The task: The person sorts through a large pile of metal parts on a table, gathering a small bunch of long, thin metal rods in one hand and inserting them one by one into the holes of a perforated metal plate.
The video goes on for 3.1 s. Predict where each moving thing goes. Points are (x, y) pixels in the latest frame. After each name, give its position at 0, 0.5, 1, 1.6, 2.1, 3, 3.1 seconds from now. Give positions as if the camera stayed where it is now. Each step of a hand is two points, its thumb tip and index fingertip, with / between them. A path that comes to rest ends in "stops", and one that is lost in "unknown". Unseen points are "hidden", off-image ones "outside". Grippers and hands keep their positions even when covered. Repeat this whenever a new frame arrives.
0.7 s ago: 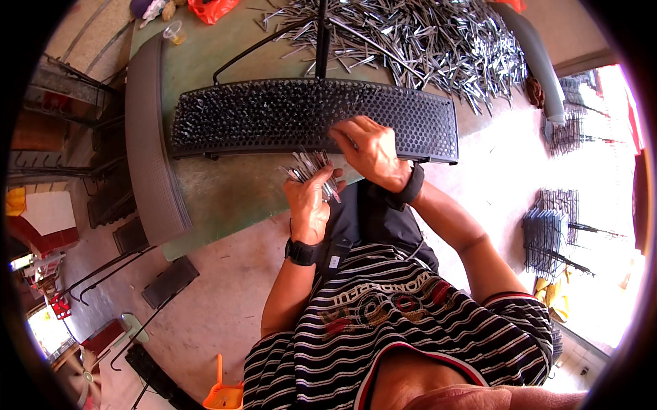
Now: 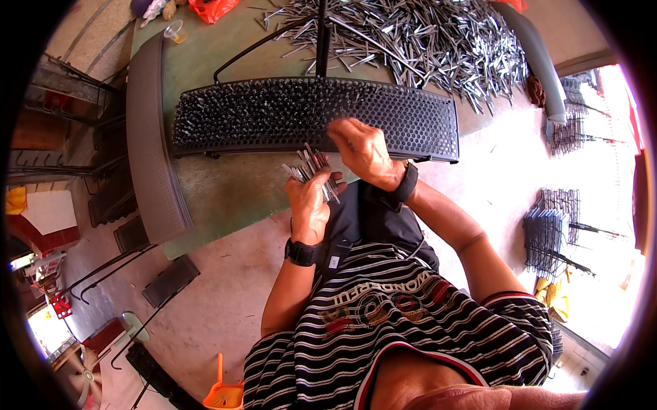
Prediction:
bunch of thin metal rods: (313, 170) (332, 167) (323, 165) stops
left hand: (328, 167)/(324, 159) (352, 167)/(350, 157) (342, 162)/(337, 153) stops
right hand: (335, 133)/(333, 127) (366, 103)/(365, 101) (360, 100)/(363, 98) (369, 100)/(369, 95) (347, 136)/(348, 131) (355, 110)/(356, 107) (354, 112)/(356, 109)

